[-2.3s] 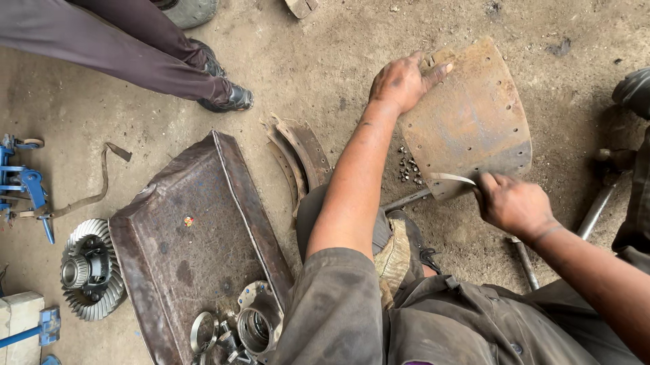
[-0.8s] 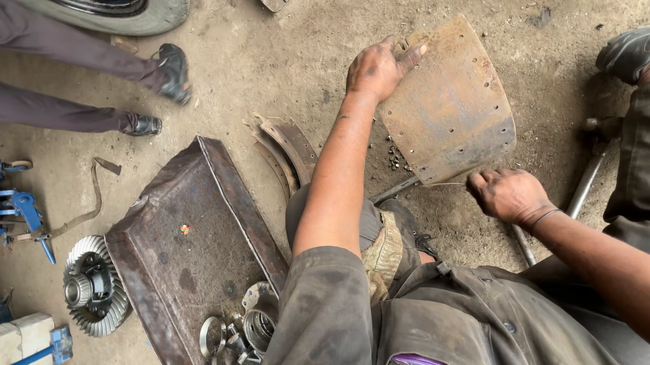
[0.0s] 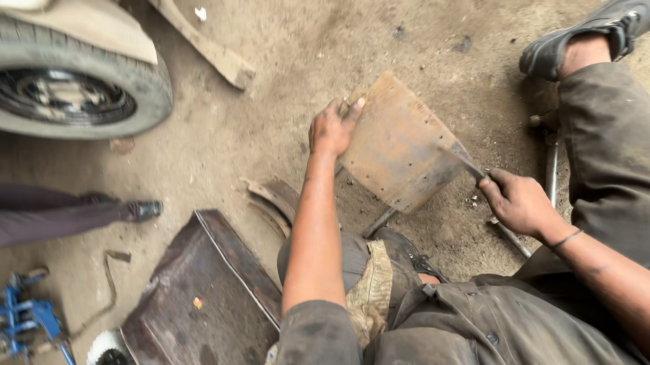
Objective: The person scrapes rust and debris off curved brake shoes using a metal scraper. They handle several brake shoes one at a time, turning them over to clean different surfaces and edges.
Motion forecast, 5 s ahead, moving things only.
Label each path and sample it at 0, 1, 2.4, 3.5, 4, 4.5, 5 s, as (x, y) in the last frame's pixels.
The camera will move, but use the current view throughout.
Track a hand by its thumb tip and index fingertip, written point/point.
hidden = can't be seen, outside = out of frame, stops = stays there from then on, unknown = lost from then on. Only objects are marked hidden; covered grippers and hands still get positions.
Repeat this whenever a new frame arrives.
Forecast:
large rusty curved brake shoe: (400, 144) (407, 152) (399, 156) (403, 139) (386, 127) (373, 162) (367, 182)
knife-like metal scraper: (469, 165) (453, 153) (441, 117) hidden hidden hidden (394, 164)
left hand: (365, 103)/(336, 99) (379, 113)/(351, 107) (374, 103)/(370, 103) (378, 111)/(365, 96) (293, 206)/(283, 205) (335, 137)/(301, 144) (323, 146)/(319, 160)
right hand: (481, 184)/(488, 188) (468, 162)/(479, 159) (457, 137)/(475, 141) unknown

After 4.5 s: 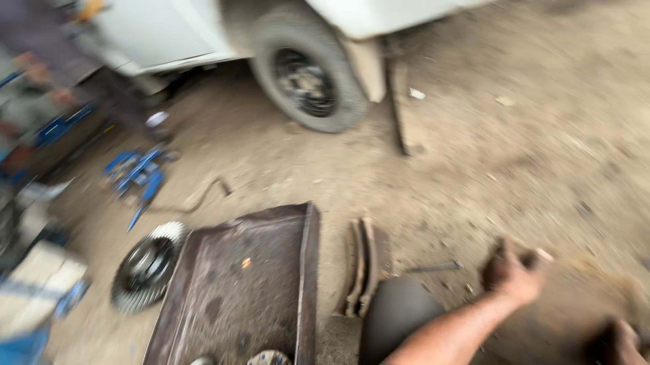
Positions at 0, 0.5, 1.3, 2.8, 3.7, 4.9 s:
large rusty curved brake shoe: (569, 314) (534, 323) (550, 348) stops
knife-like metal scraper: hidden (601, 338) outside outside outside outside
left hand: (551, 259)/(504, 236) (519, 255)/(500, 261) (557, 258)/(538, 275) stops
right hand: (593, 328)/(602, 335) (600, 358)/(605, 361) outside outside outside outside

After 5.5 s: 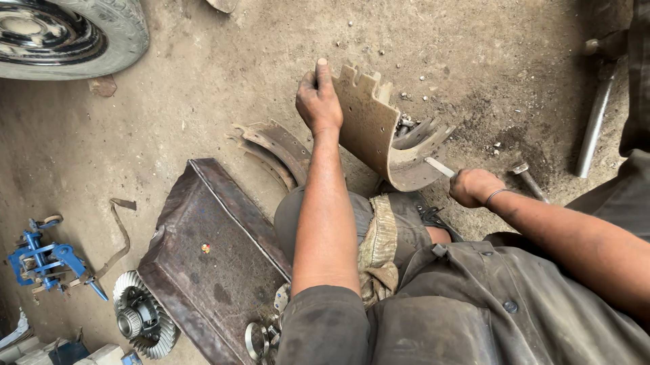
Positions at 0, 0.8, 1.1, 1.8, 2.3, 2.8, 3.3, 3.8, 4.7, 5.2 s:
large rusty curved brake shoe: (380, 132) (380, 131) (379, 130) (380, 131) (386, 132) (414, 121) (464, 163) (463, 76) (451, 91) (450, 92)
knife-like metal scraper: (444, 169) (447, 178) (449, 172) (420, 187) (427, 181) (431, 190) (495, 190) (494, 137) (449, 159) (448, 168)
left hand: (322, 59)/(331, 85) (321, 59)/(329, 85) (322, 60)/(330, 86) (324, 61)/(331, 84) (330, 61)/(335, 82) (378, 34)/(376, 61) (457, 74)/(444, 86) (362, 90)/(375, 95) (368, 110)/(370, 107) (368, 114)/(367, 105)
right hand: (453, 187)/(457, 190) (464, 187)/(471, 192) (461, 184)/(471, 191) (436, 196)/(446, 210) (440, 197)/(445, 209) (435, 199)/(442, 214) (483, 175)/(481, 183) (498, 155)/(506, 158) (460, 166)/(465, 176) (463, 176)/(464, 189)

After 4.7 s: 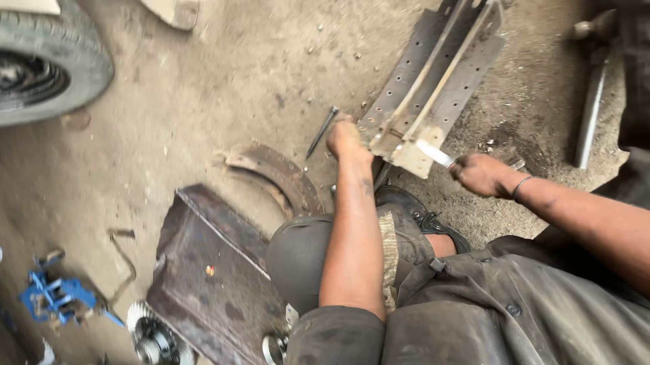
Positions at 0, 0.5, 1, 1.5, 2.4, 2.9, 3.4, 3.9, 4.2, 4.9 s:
knife-like metal scraper: (440, 156) (438, 167) (434, 173) (437, 165) (451, 153) (448, 146) (441, 149) (452, 134) (454, 136) (442, 164)
right hand: (452, 164)/(458, 171) (455, 176)/(458, 188) (455, 181)/(456, 193) (453, 170)/(460, 179) (463, 165)/(471, 175) (459, 161)/(467, 167) (456, 158)/(464, 162) (459, 157)/(470, 165) (462, 154)/(473, 165) (454, 172)/(460, 183)

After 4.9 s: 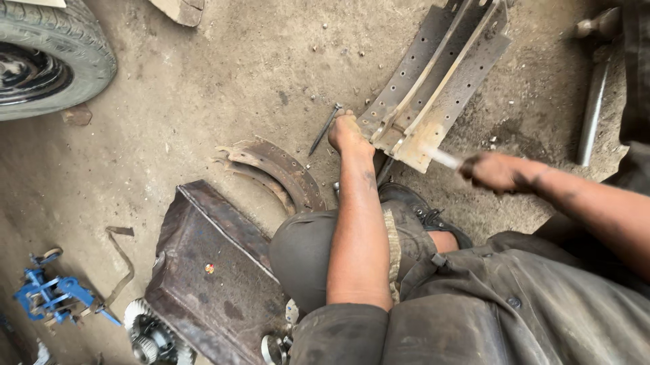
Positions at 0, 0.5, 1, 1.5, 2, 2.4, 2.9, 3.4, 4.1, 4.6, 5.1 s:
knife-like metal scraper: (446, 159) (435, 163) (444, 162) (427, 172) (425, 160) (421, 163) (424, 164) (438, 157) (458, 161) (446, 162) (430, 169)
right hand: (458, 167)/(464, 178) (452, 168)/(462, 183) (456, 170)/(463, 180) (442, 193)/(450, 189) (432, 174)/(442, 188) (430, 177)/(436, 183) (442, 178)/(442, 175) (450, 173)/(445, 166) (464, 172)/(465, 170) (462, 176)/(469, 171) (450, 184)/(452, 185)

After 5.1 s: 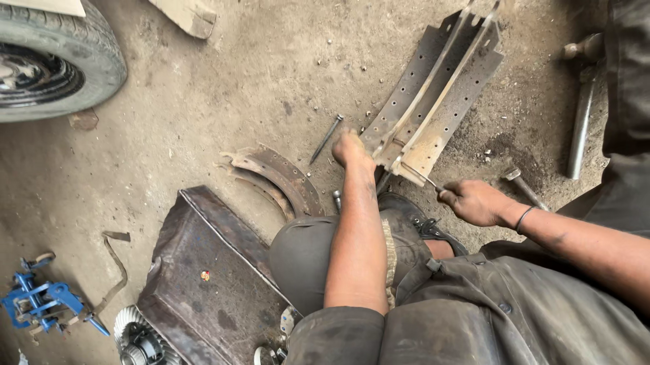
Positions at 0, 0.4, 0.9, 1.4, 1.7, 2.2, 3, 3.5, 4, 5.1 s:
large rusty curved brake shoe: (435, 97) (435, 103) (437, 120) (436, 121) (433, 132) (441, 39) (458, 88) (457, 90) stops
knife-like metal scraper: (426, 179) (460, 147) (489, 139) (475, 134) (464, 141) (501, 59) (514, 68) (436, 144) (423, 140) (419, 131)
left hand: (351, 135)/(349, 127) (374, 155)/(376, 158) (424, 194)/(421, 200) (424, 1)/outside (420, 23)/(396, 24) (335, 54)/(339, 64) (425, 117)/(409, 103) (415, 121)/(400, 89) (417, 122)/(404, 89) (410, 122)/(400, 89)
right hand: (445, 193)/(446, 196) (473, 163)/(481, 176) (490, 155)/(506, 167) (477, 162)/(484, 170) (463, 164)/(472, 175) (524, 97)/(531, 89) (535, 83)/(532, 67) (459, 159)/(462, 154) (438, 149)/(436, 158) (429, 154)/(433, 167)

